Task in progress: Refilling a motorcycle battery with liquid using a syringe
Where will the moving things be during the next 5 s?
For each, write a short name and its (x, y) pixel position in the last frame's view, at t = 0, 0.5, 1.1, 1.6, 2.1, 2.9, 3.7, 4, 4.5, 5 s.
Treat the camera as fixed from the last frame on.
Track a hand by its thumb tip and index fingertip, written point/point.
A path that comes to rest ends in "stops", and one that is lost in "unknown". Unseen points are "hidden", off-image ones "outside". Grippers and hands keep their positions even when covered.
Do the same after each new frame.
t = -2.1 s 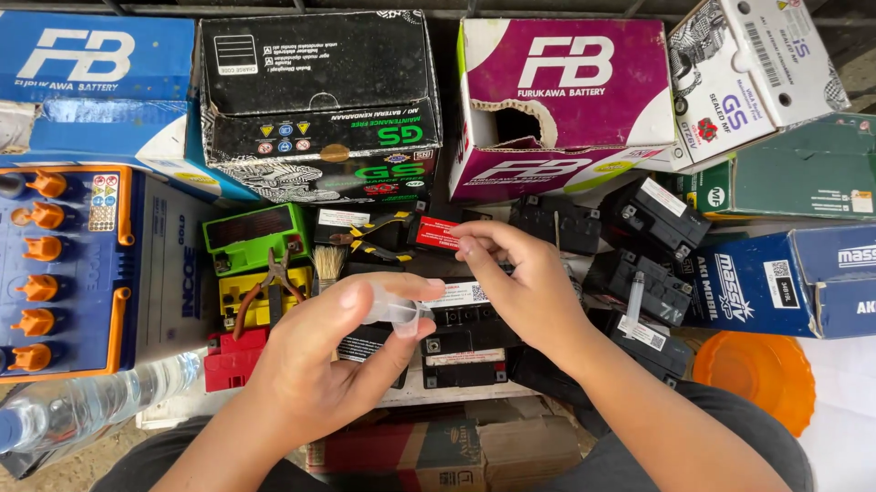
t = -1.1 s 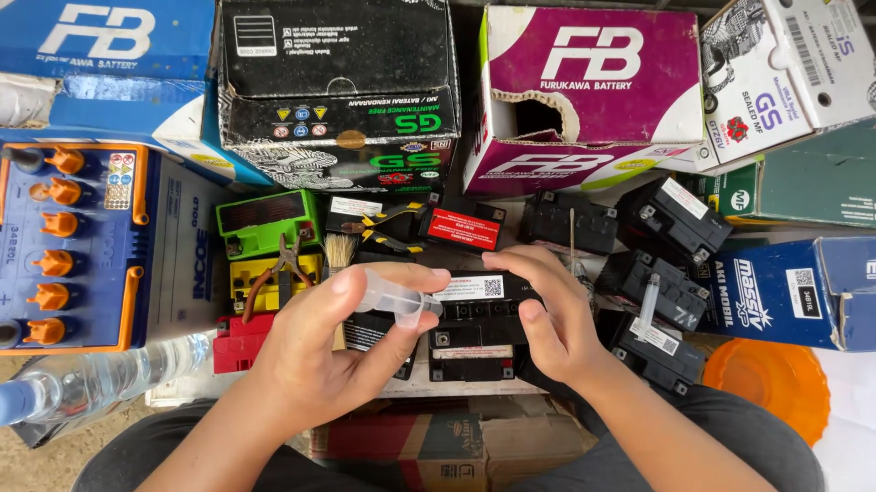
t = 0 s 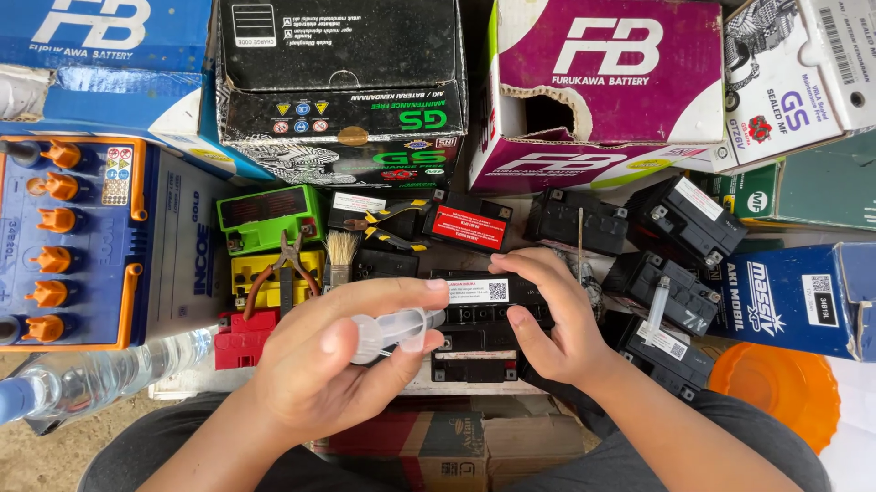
large clear plastic syringe with green needle hub: (402, 327) (411, 313) (387, 304) (386, 311) (388, 308) (387, 296) (379, 307) (378, 306) (384, 300) (387, 314)
left hand: (425, 340)/(348, 331) (425, 335)/(353, 297) (408, 326)/(281, 273) (405, 334)/(305, 285) (407, 323)/(297, 282) (407, 325)/(294, 259) (400, 326)/(295, 277) (399, 328)/(298, 287) (405, 324)/(309, 269) (403, 331)/(300, 298)

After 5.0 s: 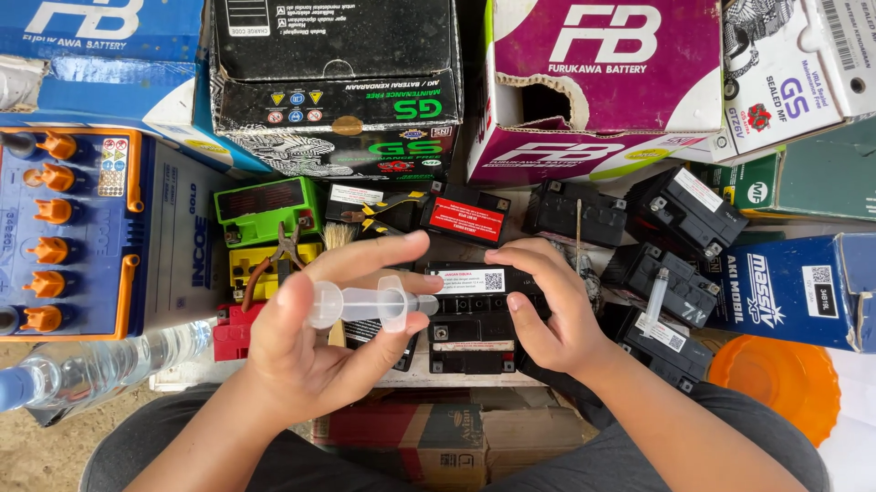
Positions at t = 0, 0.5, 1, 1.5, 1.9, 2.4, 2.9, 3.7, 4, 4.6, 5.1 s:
large clear plastic syringe with green needle hub: (383, 303) (381, 305) (370, 314) (371, 314) (370, 315) (374, 321) (358, 323) (363, 319) (364, 319) (361, 309) (375, 306)
left hand: (401, 322)/(293, 284) (407, 323)/(301, 284) (396, 332)/(285, 300) (386, 337)/(277, 303) (393, 336)/(278, 303) (392, 339)/(294, 320) (385, 334)/(327, 293) (386, 340)/(373, 283) (388, 340)/(375, 283) (387, 319)/(254, 309) (391, 335)/(292, 257)

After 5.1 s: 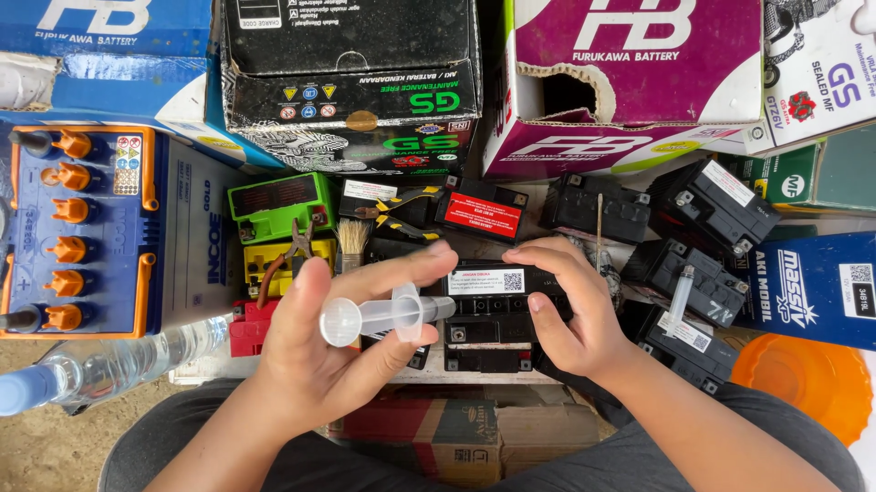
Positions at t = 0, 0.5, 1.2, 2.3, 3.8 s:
left hand: (412, 340)/(313, 267) (418, 337)/(286, 277) (409, 341)/(360, 326) (405, 332)/(326, 304) (397, 328)/(325, 298)

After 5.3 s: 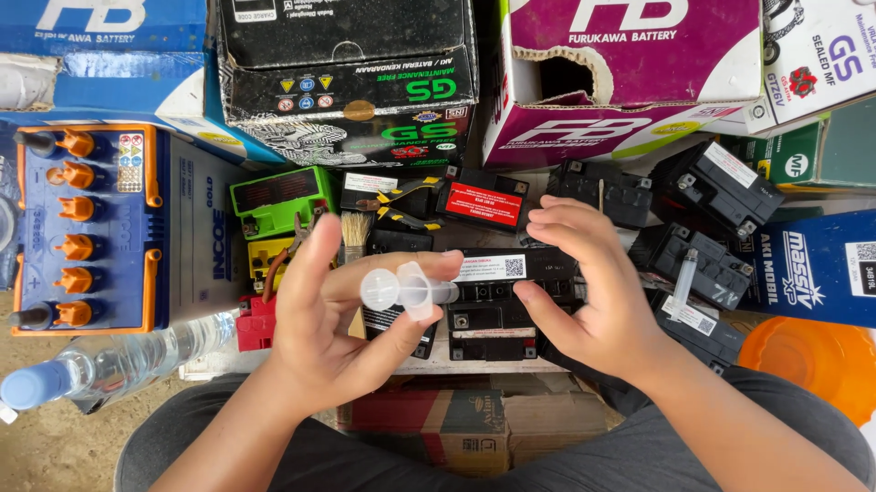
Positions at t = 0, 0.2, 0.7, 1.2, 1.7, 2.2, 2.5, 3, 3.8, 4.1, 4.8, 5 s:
large clear plastic syringe with green needle hub: (412, 291) (426, 287) (462, 268) (444, 257) (434, 259) (437, 258) (450, 260) (463, 260) (472, 235) (479, 232) stops
left hand: (424, 316)/(328, 220) (434, 313)/(340, 186) (460, 300)/(425, 195) (450, 291)/(453, 262) (444, 292)/(444, 268) (448, 294)/(453, 263) (449, 299)/(455, 258) (461, 295)/(470, 251) (473, 283)/(481, 235) (472, 287)/(481, 231) (471, 282)/(479, 222) (471, 286)/(483, 232)
right hand: (525, 280)/(535, 231) (537, 323)/(518, 236) (455, 280)/(428, 246) (436, 253)/(411, 234) (426, 257)/(409, 237) (432, 259)/(409, 236) (442, 261)/(414, 234) (466, 239)/(431, 209) (489, 200)/(460, 170) (504, 194)/(478, 160) (492, 165)/(478, 113) (493, 172)/(479, 118)

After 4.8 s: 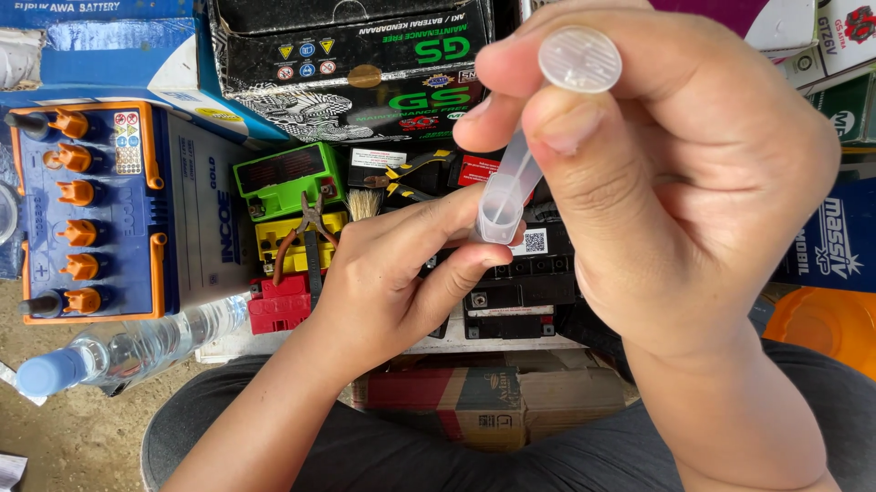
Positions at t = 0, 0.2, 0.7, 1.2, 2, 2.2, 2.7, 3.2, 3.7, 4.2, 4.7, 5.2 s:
large clear plastic syringe with green needle hub: (508, 195) (510, 201) (512, 210) (501, 221) (487, 223) (494, 221) (520, 211) (757, 180) (772, 197) (730, 187) (704, 188) (701, 201)
left hand: (498, 260)/(505, 194) (498, 264)/(510, 205) (500, 268)/(512, 224) (499, 267)/(510, 221) (481, 258)/(494, 224) (487, 264)/(499, 233) (499, 265)/(515, 215) (499, 292)/(485, 168) (503, 324)/(492, 191) (504, 324)/(500, 197) stops
right hand: (534, 123)/(511, 65) (536, 131)/(512, 71) (521, 201)/(506, 111) (512, 189)/(505, 82) (496, 207)/(502, 70) (516, 216)/(520, 72) (529, 238)/(538, 66) (749, 214)/(778, 99) (737, 206)/outside (714, 187)/outside (674, 189)/outside (671, 207)/outside

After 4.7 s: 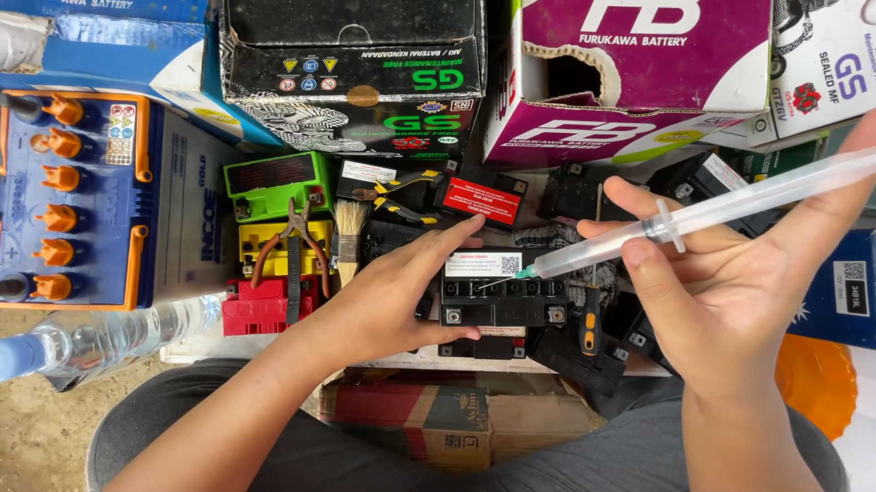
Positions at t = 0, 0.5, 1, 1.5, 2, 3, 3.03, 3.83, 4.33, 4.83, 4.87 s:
large clear plastic syringe with green needle hub: (662, 227) (660, 239) (665, 268) (661, 274) (656, 289) (646, 298) (645, 301) (652, 293) (663, 298) stops
left hand: (474, 342)/(480, 218) (474, 341)/(480, 219) (473, 342)/(480, 223) (471, 340)/(482, 231) stops
right hand: (638, 226)/(860, 148) (634, 242)/(845, 157) (642, 266)/(862, 242) (634, 278)/(854, 271) (628, 280)/(861, 303) (610, 291)/(661, 229) (611, 289)/(708, 237) (619, 293)/(665, 261) (631, 304)/(610, 326) (589, 328)/(569, 290) (604, 324)/(583, 289)

